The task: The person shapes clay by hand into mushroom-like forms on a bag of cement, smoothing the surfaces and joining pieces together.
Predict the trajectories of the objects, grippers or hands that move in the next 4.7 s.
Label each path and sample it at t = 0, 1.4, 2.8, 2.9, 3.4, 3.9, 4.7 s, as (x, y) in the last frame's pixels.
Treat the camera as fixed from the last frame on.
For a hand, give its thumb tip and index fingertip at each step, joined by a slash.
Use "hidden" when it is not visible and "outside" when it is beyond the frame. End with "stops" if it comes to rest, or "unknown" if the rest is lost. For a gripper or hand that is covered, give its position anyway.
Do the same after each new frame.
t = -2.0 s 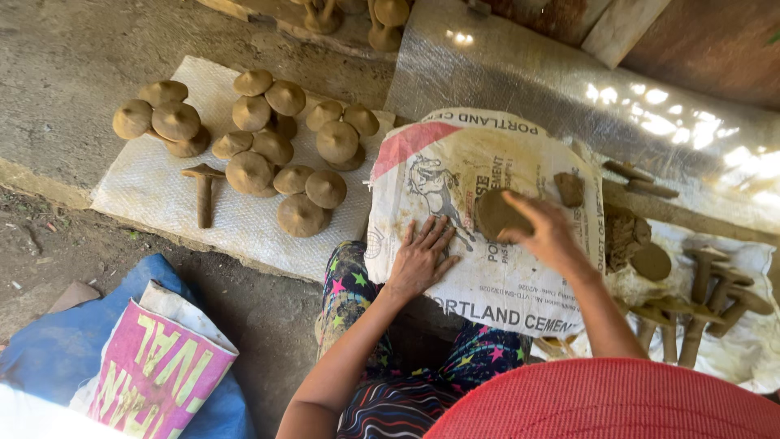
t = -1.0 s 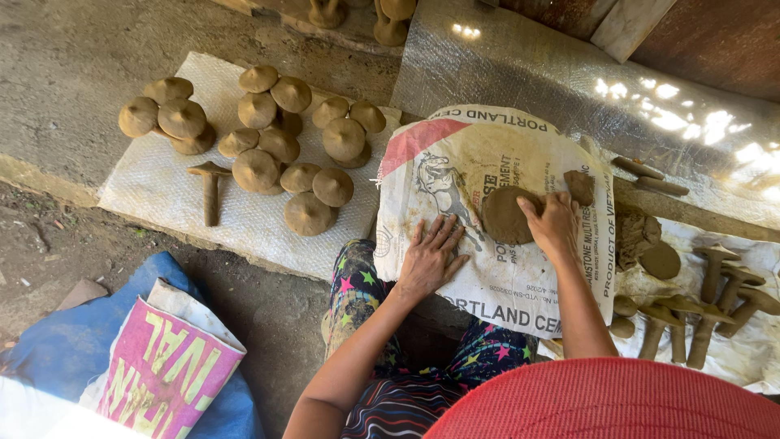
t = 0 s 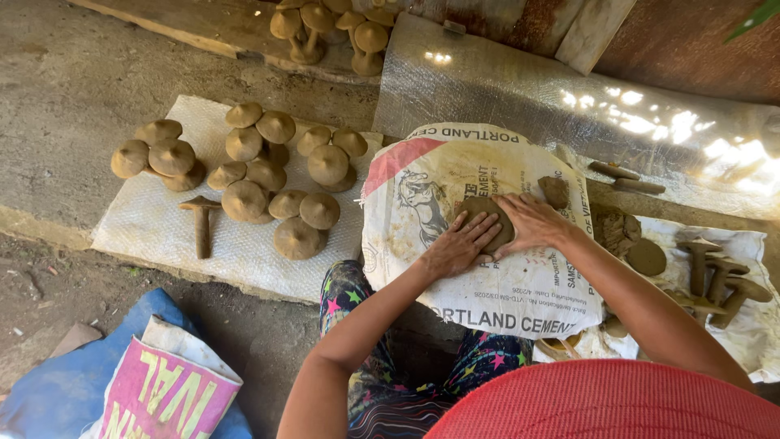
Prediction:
left hand: (495, 258)/(501, 224) (490, 250)/(499, 218) (480, 241)/(498, 219) (479, 242)/(499, 219) (481, 254)/(497, 220) (451, 204)/(440, 176) (431, 193)/(411, 176)
right hand: (501, 264)/(497, 194) (503, 256)/(509, 190) (495, 247)/(520, 231) (497, 246)/(519, 234) (474, 259)/(486, 255) (574, 178)/(584, 187) (477, 249)/(472, 191)

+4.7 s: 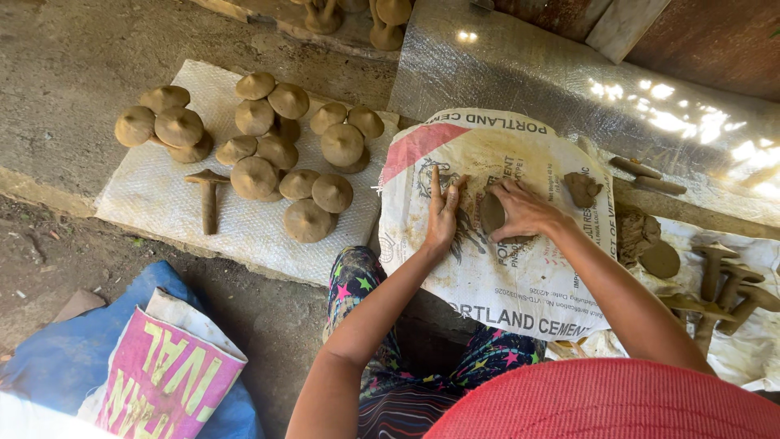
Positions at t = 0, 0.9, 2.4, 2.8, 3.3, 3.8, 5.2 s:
flat round clay disc: (508, 213) (511, 216) (511, 217) (524, 202) (500, 217) stops
left hand: (453, 186)/(433, 166) (454, 190)/(434, 169) (504, 261)/(486, 181) (478, 202)/(462, 168) (513, 263)/(518, 227) (510, 254)/(516, 221) (513, 251)/(520, 220)
right hand: (494, 246)/(493, 185) (499, 184)/(503, 178) (527, 205)/(530, 175) (529, 196)/(532, 181) (524, 262)/(520, 185) (522, 264)/(510, 187) (512, 251)/(533, 241)

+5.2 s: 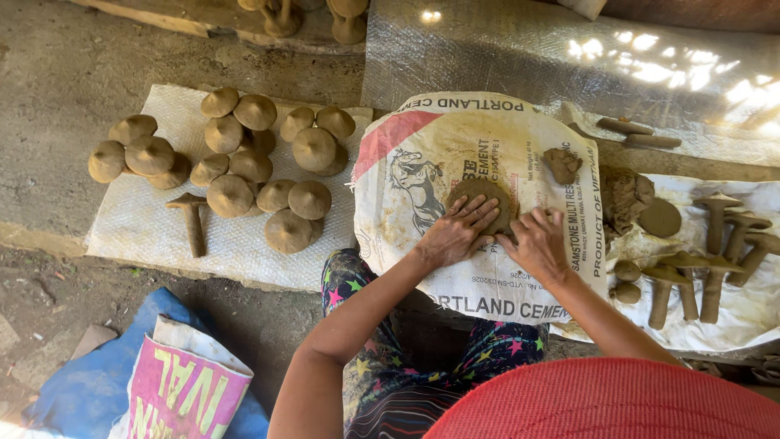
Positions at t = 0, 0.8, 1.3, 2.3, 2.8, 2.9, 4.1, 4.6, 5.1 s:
left hand: (493, 239)/(497, 206) (450, 171)/(432, 143) (442, 176)/(420, 150) (437, 178)/(412, 154) (418, 177)/(403, 158) (416, 178)/(401, 160) (425, 178)/(404, 161) stops
right hand: (495, 238)/(515, 225) (573, 144)/(582, 140) (545, 147)/(542, 122) (461, 200)/(468, 141) (497, 245)/(457, 196) (495, 240)/(452, 195) (469, 168)/(469, 161) (561, 141)/(566, 139) (462, 194)/(492, 164)

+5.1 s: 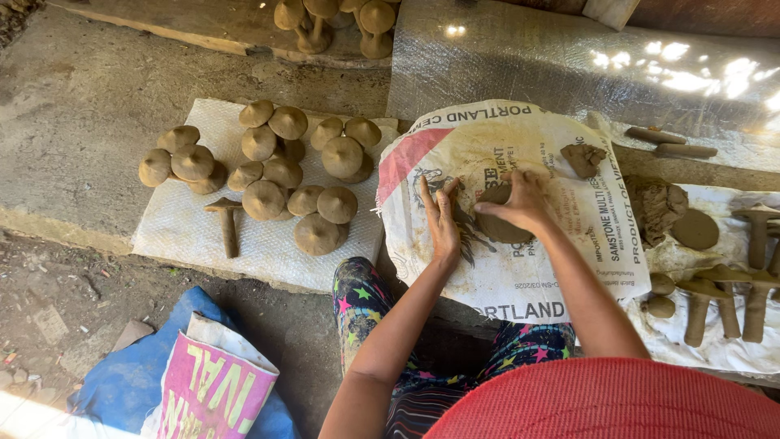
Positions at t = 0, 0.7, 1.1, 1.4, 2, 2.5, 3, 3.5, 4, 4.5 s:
left hand: (439, 192)/(420, 176) (446, 193)/(425, 176) (445, 191)/(426, 173) (454, 191)/(439, 172) (506, 247)/(519, 219) (507, 248)/(519, 220) (511, 250)/(521, 222) (466, 199)/(450, 171) (455, 198)/(431, 174) (447, 197)/(425, 175)
right hand: (478, 204)/(509, 173) (497, 181)/(523, 167) (565, 166)/(564, 160) (599, 152)/(589, 143) (528, 256)/(497, 184) (520, 256)/(535, 200) (520, 253)/(532, 235) (609, 134)/(621, 138) (503, 159)/(536, 121) (471, 170)/(496, 130)

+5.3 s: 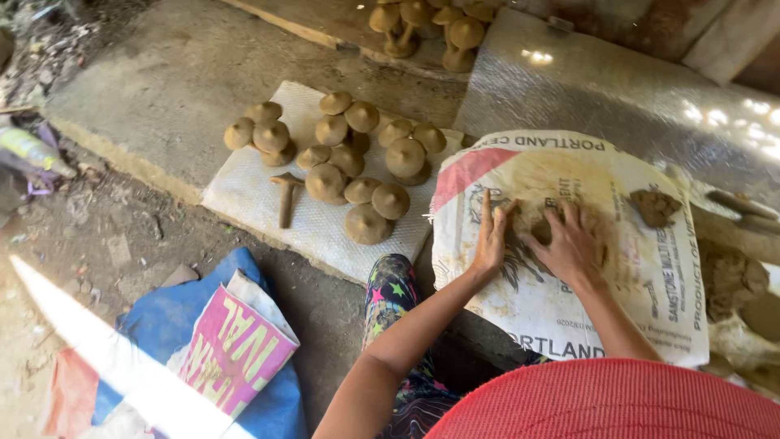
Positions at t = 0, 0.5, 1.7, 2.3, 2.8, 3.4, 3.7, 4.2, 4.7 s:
flat round clay disc: (556, 232) (562, 235) (575, 253) (576, 254) (583, 255) (586, 252) (580, 248) (577, 245) (554, 237)
left hand: (499, 210)/(484, 189) (505, 206)/(486, 183) (503, 206)/(487, 184) (506, 207)/(490, 184) (507, 209)/(492, 187) (589, 235)/(594, 210) (589, 240)/(585, 221) (567, 233)/(583, 208) (535, 256)/(545, 215)
right hand: (521, 233)/(548, 199) (541, 247)/(557, 213) (555, 285)/(551, 222) (541, 265)/(557, 223) (556, 222)/(566, 215) (678, 195)/(678, 189) (640, 227)/(632, 223) (627, 237)/(624, 228) (616, 227)/(609, 223)

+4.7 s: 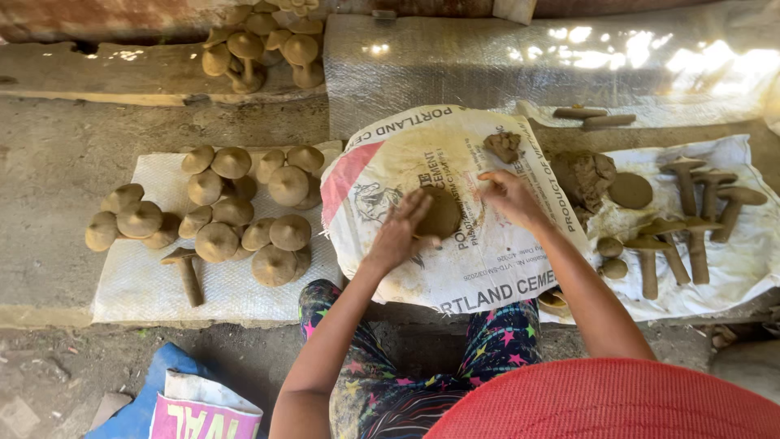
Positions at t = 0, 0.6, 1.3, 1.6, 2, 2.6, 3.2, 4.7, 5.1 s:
left hand: (433, 233)/(424, 194) (430, 242)/(434, 216) (420, 241)/(434, 217) (420, 241)/(433, 216) (421, 242)/(434, 217) (401, 226)/(371, 195) (370, 215)/(339, 196) stops
right hand: (485, 178)/(481, 176) (474, 236)/(420, 191) (472, 245)/(439, 186) (469, 244)/(453, 187) (467, 241)/(468, 205) (517, 127)/(522, 135) (413, 208)/(418, 147) (387, 185)/(408, 140) (425, 207)/(441, 171)

